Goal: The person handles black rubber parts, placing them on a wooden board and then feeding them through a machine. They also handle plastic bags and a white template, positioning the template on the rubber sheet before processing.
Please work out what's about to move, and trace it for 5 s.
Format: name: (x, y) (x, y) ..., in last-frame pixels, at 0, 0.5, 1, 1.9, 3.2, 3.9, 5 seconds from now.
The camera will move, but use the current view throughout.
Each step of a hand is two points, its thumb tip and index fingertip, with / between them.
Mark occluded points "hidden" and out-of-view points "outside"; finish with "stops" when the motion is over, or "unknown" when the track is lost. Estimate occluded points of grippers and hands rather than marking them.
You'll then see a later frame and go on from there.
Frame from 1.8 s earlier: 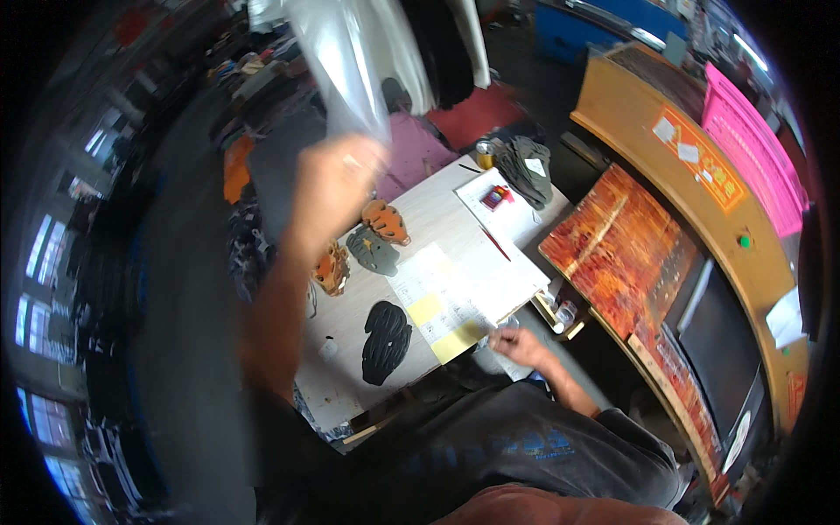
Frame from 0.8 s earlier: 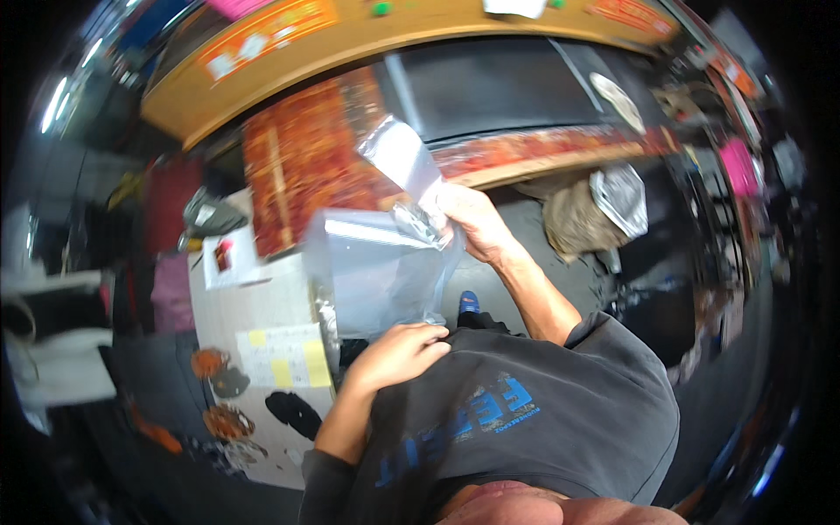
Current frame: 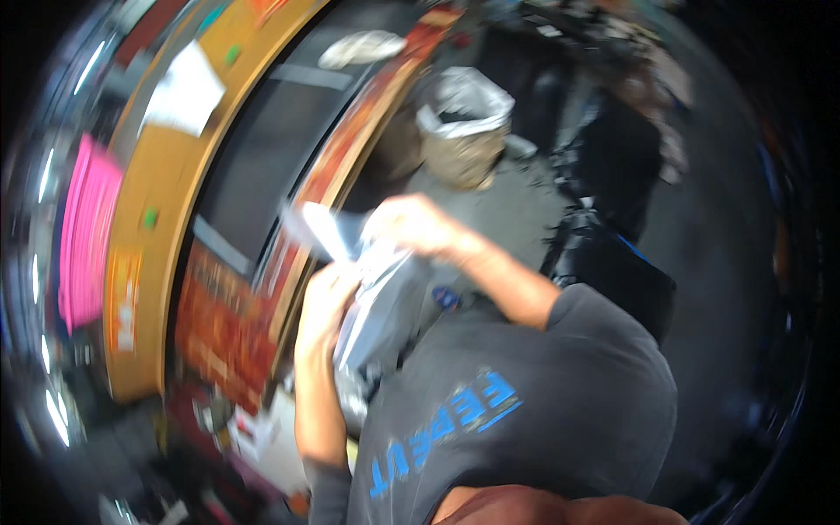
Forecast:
clear plastic bag: (374, 282) (331, 325) (334, 392) (368, 472) (434, 507) (439, 517) (426, 505)
left hand: (358, 277)/(364, 277) (334, 333)/(335, 342) (321, 440)/(326, 431) (386, 462)/(385, 461) (473, 497)/(474, 499) outside (430, 502)/(428, 510)
right hand: (375, 237)/(366, 235) (334, 283)/(326, 273) (348, 331)/(344, 340) (327, 438)/(323, 443) (385, 524)/(399, 522) (410, 516)/(413, 510) (408, 486)/(410, 502)

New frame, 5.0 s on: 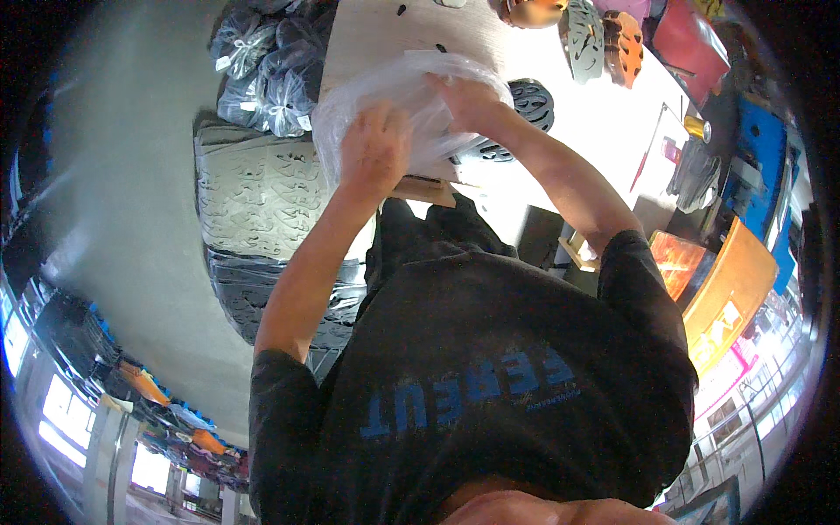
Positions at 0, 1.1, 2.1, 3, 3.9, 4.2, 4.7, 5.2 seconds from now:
clear plastic bag: (407, 118) (396, 123) (394, 103) (394, 103) (394, 103) (394, 103) (382, 96) (399, 94)
stack of black rubber cut parts: (522, 115) (522, 115) (511, 125) (509, 156) (504, 181) (498, 176) (497, 159) (497, 159)
left hand: (409, 142)/(402, 115) (402, 144)/(409, 122) (475, 175)/(458, 148) (477, 175)/(460, 155) (464, 197)/(462, 176) (453, 186)/(446, 161) (410, 107)/(406, 87) (410, 135)/(413, 115)
right hand: (448, 122)/(426, 73) (431, 114)/(415, 103) (539, 104)/(536, 65) (539, 153)/(525, 129) (539, 189)/(532, 161) (535, 179)/(545, 160) (439, 118)/(438, 86) (467, 119)/(463, 94)

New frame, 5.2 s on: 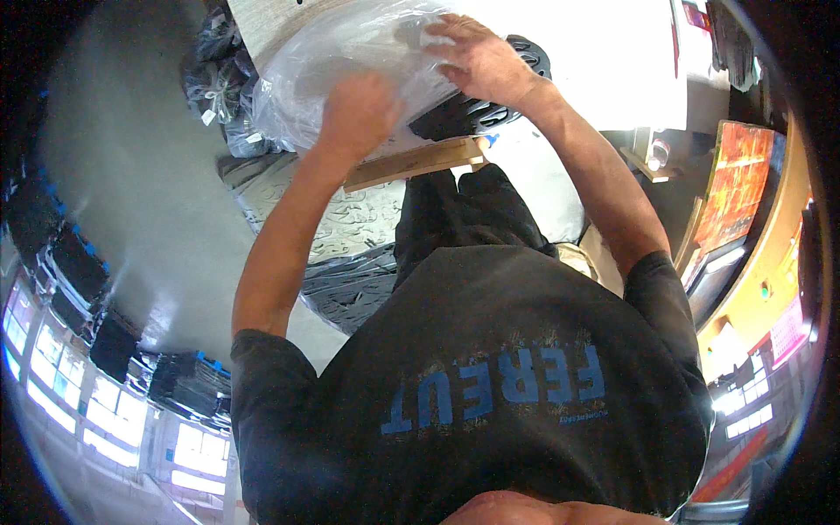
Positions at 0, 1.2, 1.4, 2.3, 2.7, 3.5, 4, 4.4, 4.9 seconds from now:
clear plastic bag: (361, 72) (381, 75) (376, 77) (373, 76) (364, 66) (362, 63) (374, 72) stops
left hand: (394, 108)/(386, 86) (363, 126)/(350, 118) (385, 104)/(382, 89) (385, 91)/(386, 53) (356, 68)/(345, 42) (362, 89)/(339, 62) (359, 100)/(337, 47) (351, 80)/(338, 48) (368, 83)/(362, 71)
right hand: (445, 63)/(424, 39) (474, 79)/(447, 70) (472, 75)/(445, 73) (441, 0)/outside (447, 40)/(448, 34) (439, 27)/(435, 22) (423, 34)/(403, 9) (456, 34)/(433, 14) (547, 71)/(545, 50)

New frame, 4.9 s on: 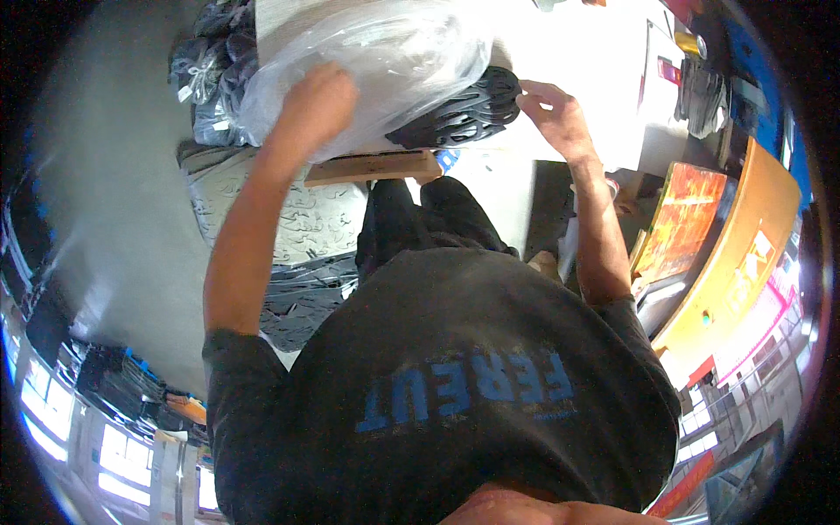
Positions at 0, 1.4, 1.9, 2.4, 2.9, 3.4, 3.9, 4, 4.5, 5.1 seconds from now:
clear plastic bag: (367, 72) (371, 54) stops
stack of black rubber cut parts: (462, 113) (478, 141) (416, 68) (380, 54) (383, 54) (376, 50) (376, 50) (376, 50) hidden hidden
left hand: (358, 79)/(354, 68) (443, 166)/(436, 139) (357, 112)/(351, 81) (359, 97)/(332, 68) (347, 65)/(318, 34) (392, 114)/(383, 81) (491, 249)/(491, 237) (507, 252)/(507, 241) (606, 298)/(606, 291) (642, 273)/(639, 274)
right hand: (518, 100)/(520, 82) (505, 142)/(502, 124) (476, 73)/(467, 50) (424, 35)/(426, 16) (431, 32)/(433, 19) (457, 84)/(456, 57) (482, 266)/(481, 252) (496, 274)/(497, 259) (566, 346)/(569, 340) (590, 365)/(583, 361)

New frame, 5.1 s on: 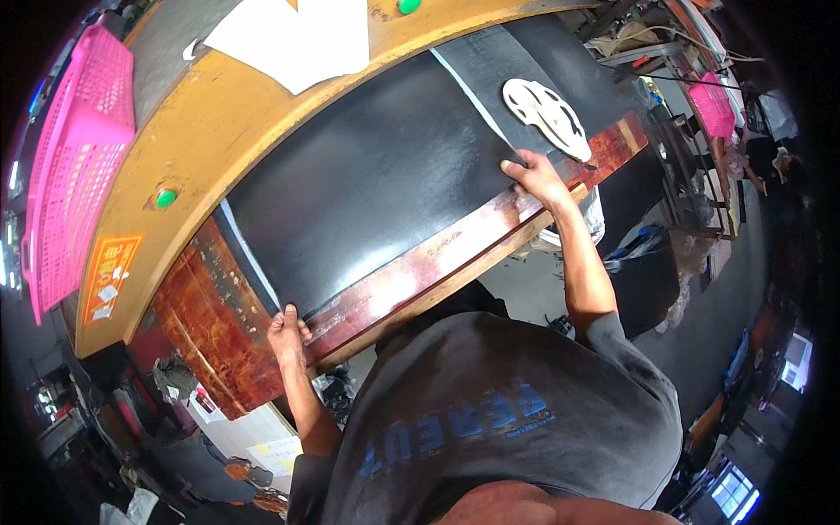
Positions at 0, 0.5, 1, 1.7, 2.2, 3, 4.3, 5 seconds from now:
white cutting template: (546, 117) (546, 117) (546, 117) (546, 110) (535, 110) (624, 177) (622, 172) outside
left hand: (290, 304)/(294, 316) (278, 285)/(281, 305) (274, 256)/(248, 276) (268, 279)/(266, 285) (265, 280)/(264, 286) (255, 280)/(258, 290) (261, 287)/(263, 297) (270, 281)/(269, 288)
right hand: (502, 165)/(508, 158) (488, 141)/(495, 147) (470, 115)/(484, 112) (503, 120)/(505, 87) (538, 130)/(533, 95) (650, 189)/(636, 167) (643, 174)/(628, 157) outside

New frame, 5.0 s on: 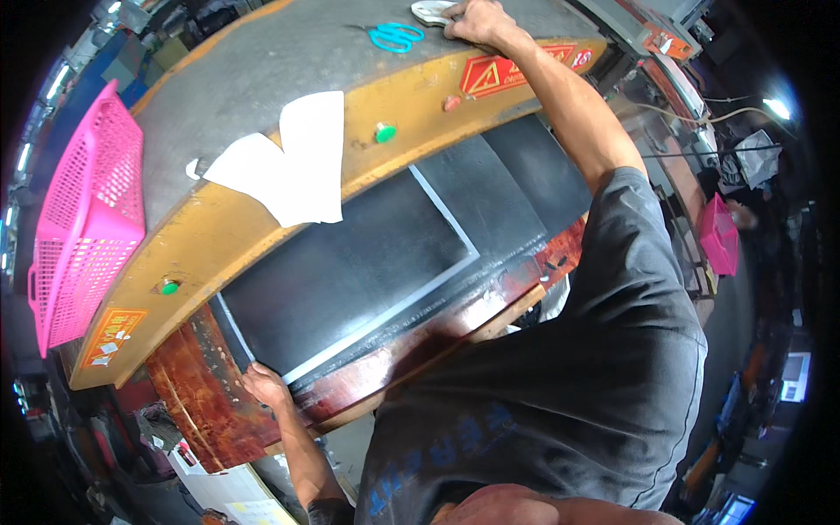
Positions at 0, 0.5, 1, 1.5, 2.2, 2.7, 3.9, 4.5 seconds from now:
black rubber sheet with pale border: (344, 269) (344, 269) (344, 269) (344, 269) (344, 269) (344, 269) (352, 279) (351, 291)
large dark grey rubber sheet stack: (387, 252) (387, 252) (387, 252) (387, 252) (387, 252) (387, 252) (395, 261) (397, 275)
left hand: (255, 362)/(254, 366) (239, 377)/(230, 375) (234, 374)/(223, 370) (236, 373)/(223, 379) (239, 372)/(226, 378) (238, 371)/(224, 379) (225, 358)/(218, 360) (247, 374)/(246, 384)
right hand: (438, 19)/(443, 9) (533, 193)/(537, 191) (531, 202)/(536, 206) (555, 286)/(559, 279) (526, 276)/(526, 276) (549, 267)/(549, 268) (552, 208)/(541, 210) (554, 222)/(554, 223)

